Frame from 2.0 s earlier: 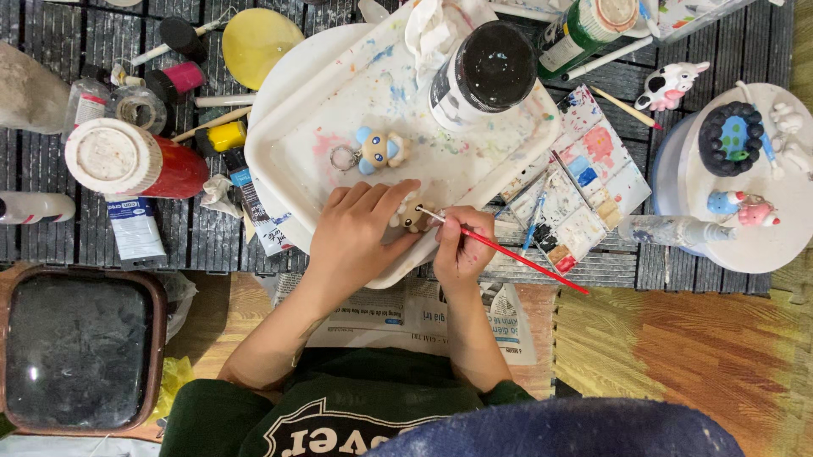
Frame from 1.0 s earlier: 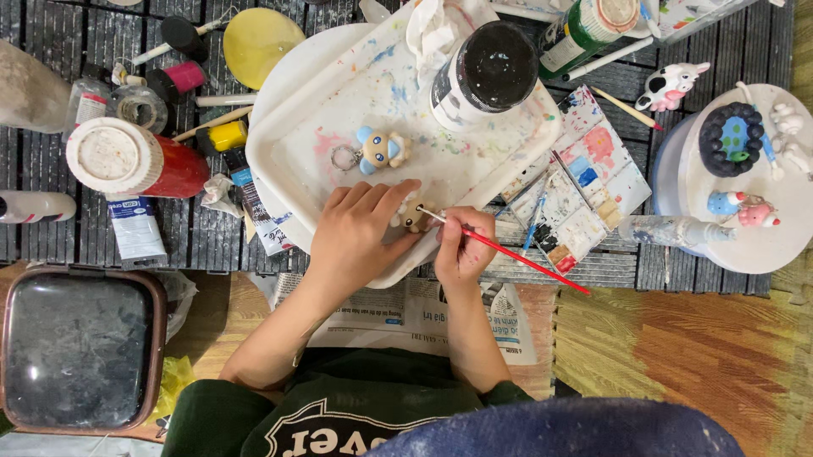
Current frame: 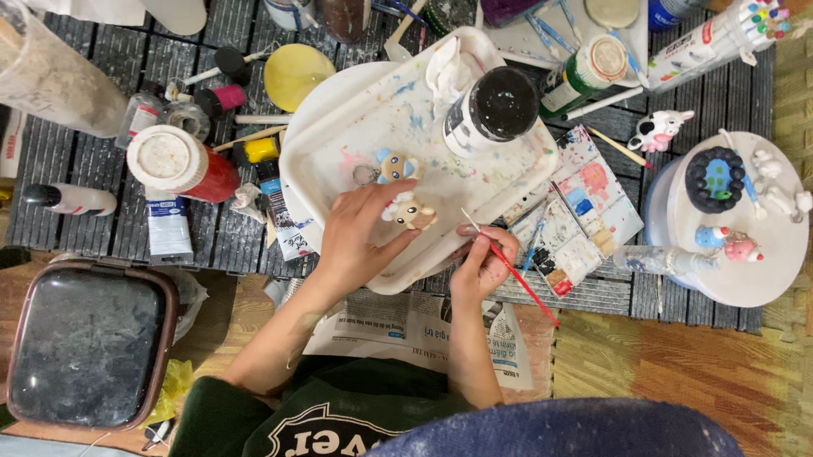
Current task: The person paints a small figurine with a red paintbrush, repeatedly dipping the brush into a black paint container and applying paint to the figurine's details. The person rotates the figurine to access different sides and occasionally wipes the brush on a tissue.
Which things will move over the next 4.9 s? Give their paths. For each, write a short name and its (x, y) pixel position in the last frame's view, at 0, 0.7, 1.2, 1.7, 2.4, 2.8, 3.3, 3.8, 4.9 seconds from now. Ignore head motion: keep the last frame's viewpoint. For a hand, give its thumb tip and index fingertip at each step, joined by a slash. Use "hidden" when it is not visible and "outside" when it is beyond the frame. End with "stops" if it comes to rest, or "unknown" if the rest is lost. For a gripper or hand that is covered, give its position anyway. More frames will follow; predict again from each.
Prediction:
red paintbrush: (511, 268) (509, 267) (511, 264) (512, 259) (586, 288) (586, 302) (522, 256) (503, 263) (496, 270)
tan animal figurine: (410, 213) (412, 222) (413, 227) (417, 224) (418, 225) (424, 229) (416, 230) (417, 220) (417, 220)
left hand: (417, 234)/(411, 183) (416, 244)/(418, 194) (416, 248)/(410, 189) (424, 250)/(415, 191) (424, 253)/(416, 187) (427, 253)/(419, 185) (420, 244)/(411, 188) (423, 241)/(407, 193) (422, 242)/(408, 203)
right hand: (484, 237)/(487, 231) (481, 243)/(484, 237) (487, 243)/(485, 236) (490, 242)/(487, 237) (554, 267)/(552, 265) (554, 278)/(556, 278) (472, 242)/(469, 242) (450, 237)/(450, 235) (443, 237)/(447, 236)

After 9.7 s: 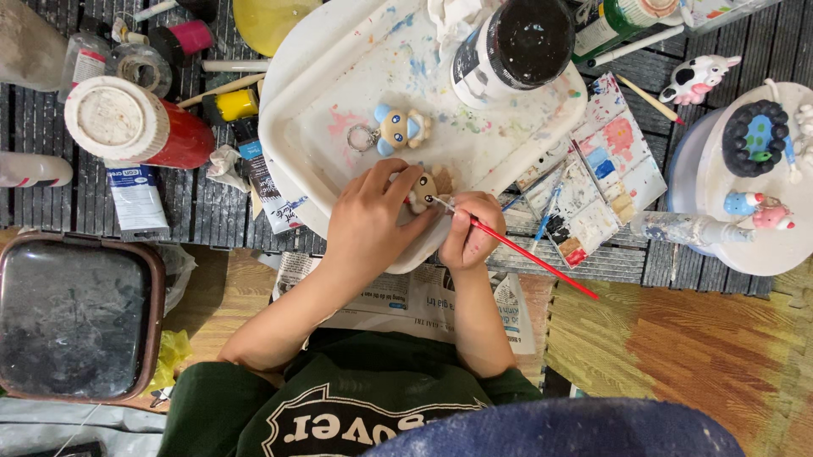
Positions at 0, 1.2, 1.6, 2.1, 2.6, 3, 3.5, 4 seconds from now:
right hand: (460, 209)/(463, 203) (456, 209)/(458, 205) (456, 208)/(457, 204) (457, 209)/(458, 205) (455, 208)/(457, 204) (457, 209)/(458, 205) (457, 209)/(458, 205) (510, 211)/(516, 204)

